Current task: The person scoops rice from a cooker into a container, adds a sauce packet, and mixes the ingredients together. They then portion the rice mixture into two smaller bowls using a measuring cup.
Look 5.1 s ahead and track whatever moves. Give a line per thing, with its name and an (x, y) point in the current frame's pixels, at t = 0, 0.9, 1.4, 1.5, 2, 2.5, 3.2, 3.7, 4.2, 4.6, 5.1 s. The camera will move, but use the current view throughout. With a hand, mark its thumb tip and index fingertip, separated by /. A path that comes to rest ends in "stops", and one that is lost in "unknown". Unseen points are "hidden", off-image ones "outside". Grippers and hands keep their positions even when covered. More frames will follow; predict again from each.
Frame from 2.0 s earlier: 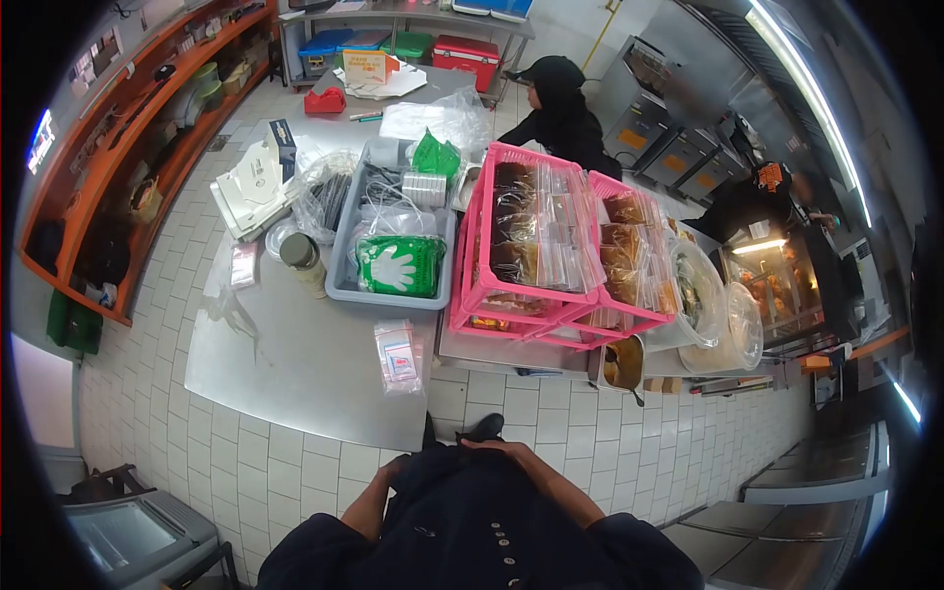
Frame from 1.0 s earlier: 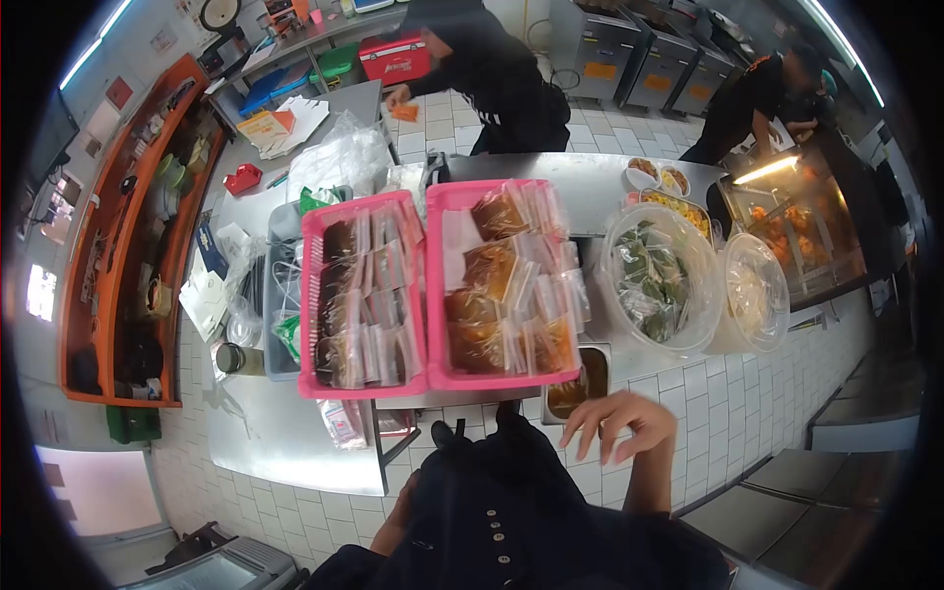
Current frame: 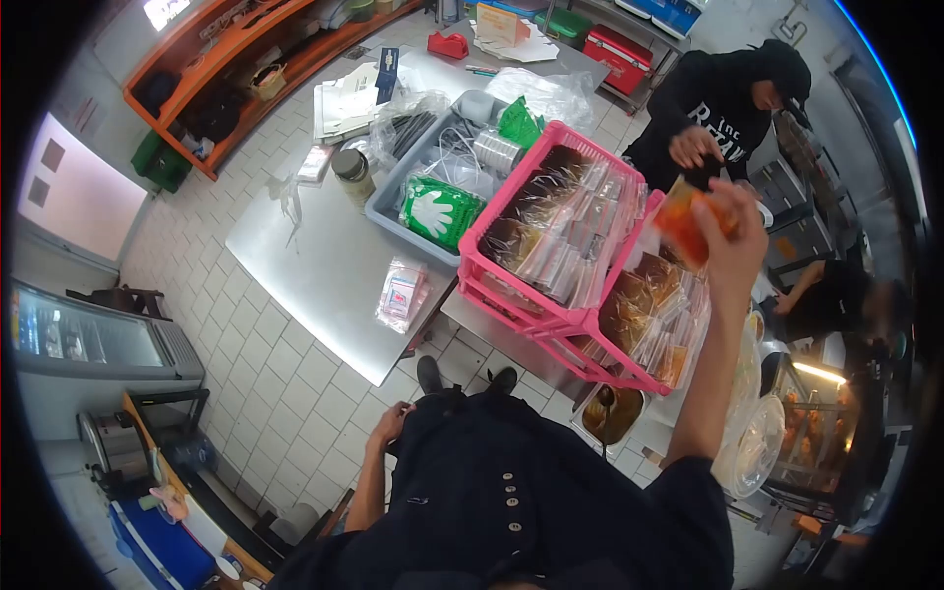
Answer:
orange sauce packets: (693, 224) (348, 362) (346, 382) (358, 374) (353, 339) (366, 329) (446, 284) (422, 299) (405, 268) hidden hidden
left hand: (414, 407)/(410, 408) (331, 382)/(339, 366) (343, 410)/(340, 377) (353, 397)/(353, 364) (360, 360)/(351, 334) (378, 346)/(361, 310) (425, 294)/(461, 277) (416, 308)/(416, 274) (399, 281)/(393, 265) (395, 272)/(402, 271) (462, 256)/(468, 263)
right hand: (703, 203)/(712, 185) (346, 345)/(343, 331) (331, 365)/(328, 356) (339, 354)/(336, 345) (353, 334)/(350, 325) (381, 323)/(377, 313) (469, 307)/(469, 300) (452, 319)/(452, 304) (715, 341)/(707, 310) (725, 283)/(729, 278) (693, 281)/(709, 274)

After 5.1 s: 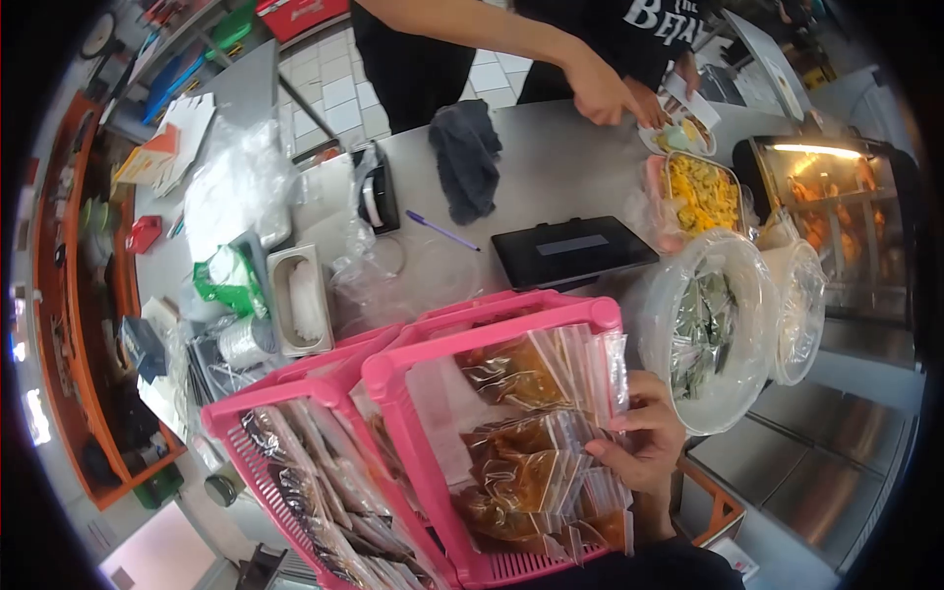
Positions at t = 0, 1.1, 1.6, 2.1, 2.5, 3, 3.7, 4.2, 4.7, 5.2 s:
orange sauce packets: hidden hidden hidden hidden hidden (356, 535) outside (310, 581) (246, 546) (238, 488)
left hand: (347, 509)/(358, 488) (315, 474)/(324, 454) (331, 503)/(340, 484) (344, 521)/(350, 502) (343, 533)/(346, 514) (367, 549)/(357, 540) outside (311, 586)/(310, 581) (247, 550)/(245, 547) (238, 494)/(237, 489)
right hand: (584, 449)/(610, 425) (605, 451)/(615, 419) (601, 435)/(607, 414) (591, 417)/(603, 407) (587, 428)/(602, 407) (572, 454)/(592, 405) outside (276, 559)/(265, 546) (224, 519)/(220, 508) (218, 510)/(219, 502)

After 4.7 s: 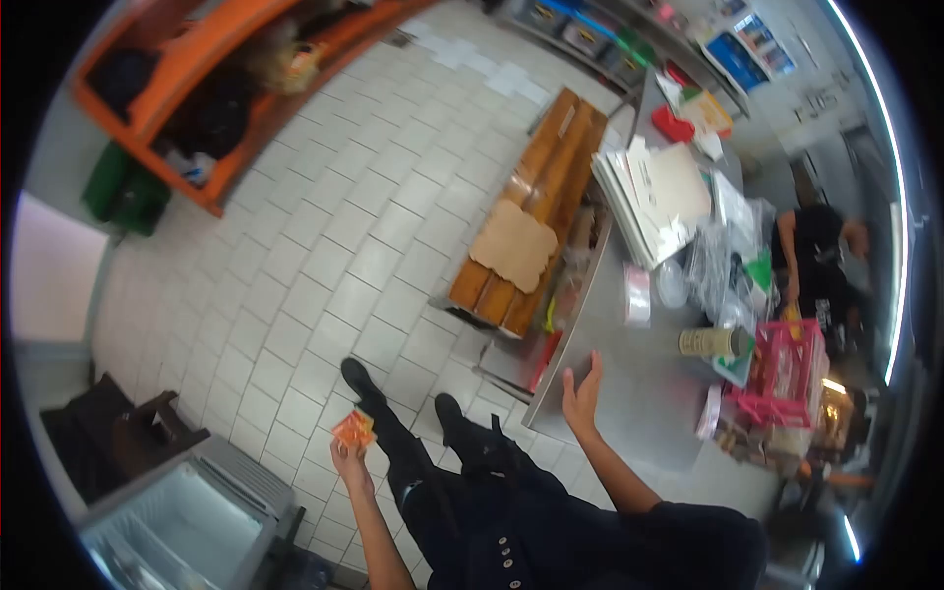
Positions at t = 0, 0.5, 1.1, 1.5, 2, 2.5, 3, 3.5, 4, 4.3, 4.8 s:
orange sauce packets: (354, 431) (392, 340) (389, 341) (378, 338) (323, 349) (403, 452) (477, 531) (528, 558) outside outside outside
left hand: (353, 440)/(340, 430) (388, 346)/(385, 338) (384, 343)/(382, 339) (372, 343)/(372, 336) (323, 353)/(320, 337) (399, 456)/(409, 448) (475, 532)/(481, 526) (532, 560)/(536, 557) outside outside outside
right hand: (566, 373)/(590, 355) (557, 355)/(582, 347) (569, 359)/(586, 353) (569, 366)/(586, 350) (438, 477)/(451, 466) (374, 577)/(369, 572) outside outside unknown

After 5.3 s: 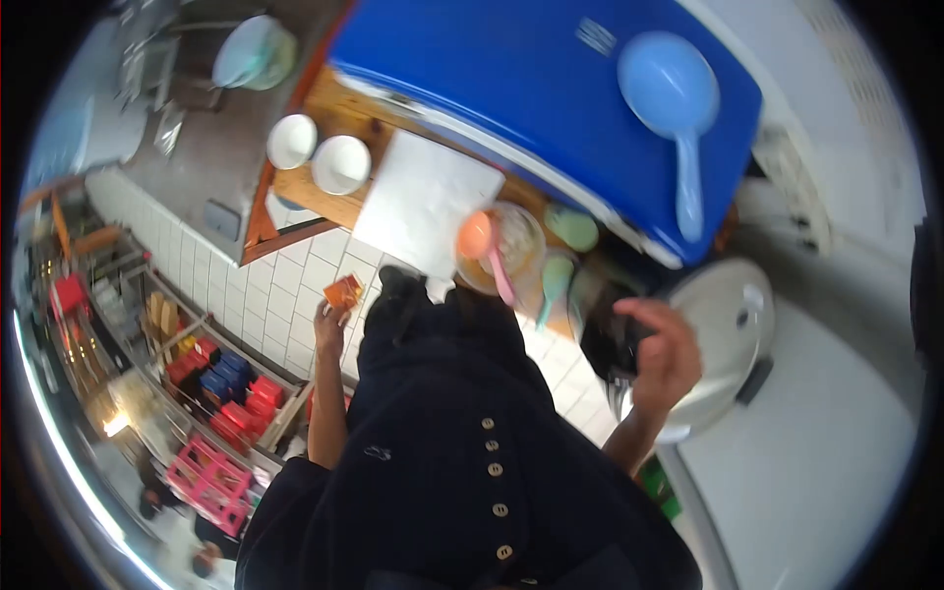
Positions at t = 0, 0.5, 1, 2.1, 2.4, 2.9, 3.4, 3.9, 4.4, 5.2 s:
orange sauce packets: (344, 292) (340, 370) (341, 399) (303, 410) (365, 388) (389, 441) (440, 486) (545, 493) (502, 570) (458, 564)
left hand: (340, 303)/(333, 296) (340, 378)/(337, 375) (341, 403)/(341, 403) (302, 412)/(309, 417) (364, 390)/(375, 394) (390, 444)/(398, 444) (444, 488)/(447, 486) (546, 497)/(552, 491) (504, 571)/(505, 570) (459, 566)/(461, 564)
right hand: (645, 336)/(643, 309) (392, 266)/(397, 259) (272, 322)/(274, 313) (235, 227)/(245, 228) (248, 281)/(250, 280) (313, 442)/(318, 436) (407, 482)/(410, 475) (464, 480)/(467, 479) (454, 525)/(454, 521) (423, 537)/(425, 534)

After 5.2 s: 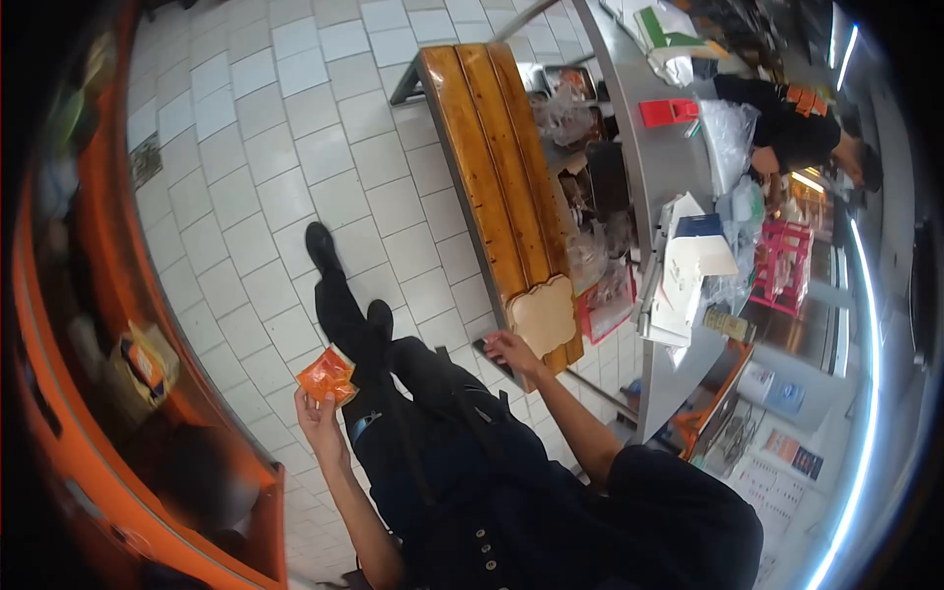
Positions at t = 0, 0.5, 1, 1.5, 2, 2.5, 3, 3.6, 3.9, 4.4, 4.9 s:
orange sauce packets: (327, 378) (404, 157) (500, 107) (483, 99) (486, 97) (485, 98) (480, 101) (352, 156) (320, 177) (267, 220) (275, 163)
clear plastic bag of reddish-brown food: (565, 118) (565, 118) (565, 118) (533, 106) (535, 112) (562, 141) (532, 114) (541, 93) stops
left hand: (330, 393)/(313, 379) (399, 162)/(394, 152) (493, 107)/(492, 99) (477, 99)/(481, 93) (480, 97)/(484, 92) (479, 98)/(483, 93) (476, 101)/(476, 93) (347, 160)/(346, 148) (275, 212)/(268, 203) (274, 213)/(274, 208) (275, 165)/(273, 152)
right hand: (492, 341)/(488, 341) (531, 200)/(534, 201) (520, 132)/(523, 141) (540, 105)/(577, 126) (547, 110)/(552, 118) (584, 140)/(591, 144) (536, 115)/(547, 125) (444, 202)/(459, 196) (341, 221)/(348, 212) (458, 243)/(459, 249) (463, 327)/(465, 330)

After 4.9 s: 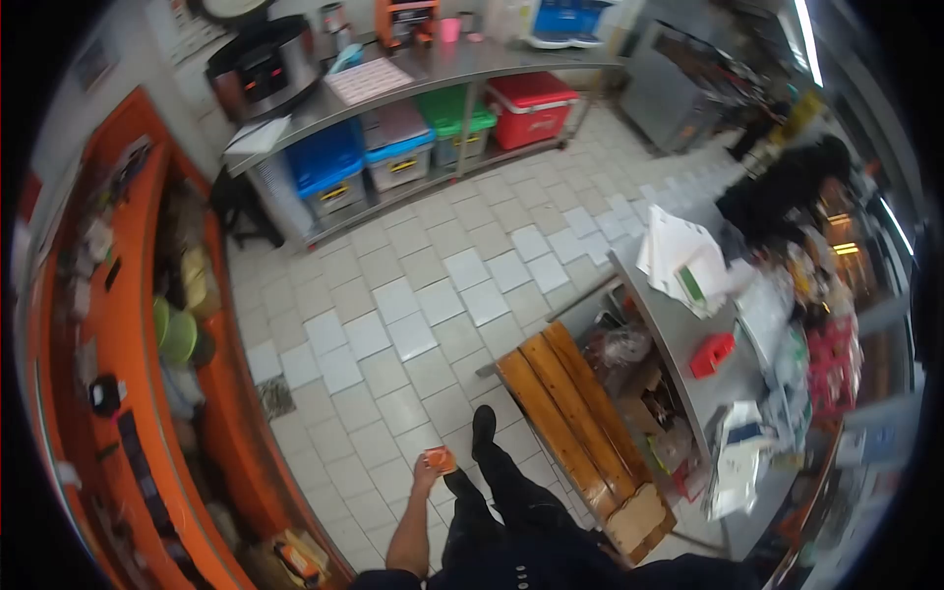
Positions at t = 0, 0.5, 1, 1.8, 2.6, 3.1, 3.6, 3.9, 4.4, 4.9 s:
orange sauce packets: (440, 460) (362, 440) (363, 359) (414, 212) (581, 142) (669, 121) (683, 136) (693, 133) (725, 143) (745, 168)
left hand: (441, 463)/(436, 452) (367, 439)/(356, 432) (371, 361)/(357, 354) (417, 212)/(407, 206) (577, 138)/(580, 139) (661, 113)/(665, 114) (681, 127)/(682, 129) (693, 127)/(693, 133) (726, 141)/(729, 151) (747, 167)/(746, 170)
right hand: (585, 544)/(587, 543) (536, 373)/(534, 377) (472, 364)/(475, 368) (524, 322)/(520, 326) (583, 188)/(578, 195) (677, 132)/(675, 132) (687, 138)/(685, 139) (698, 133)/(696, 135) (727, 142)/(725, 145) (752, 177)/(752, 180)

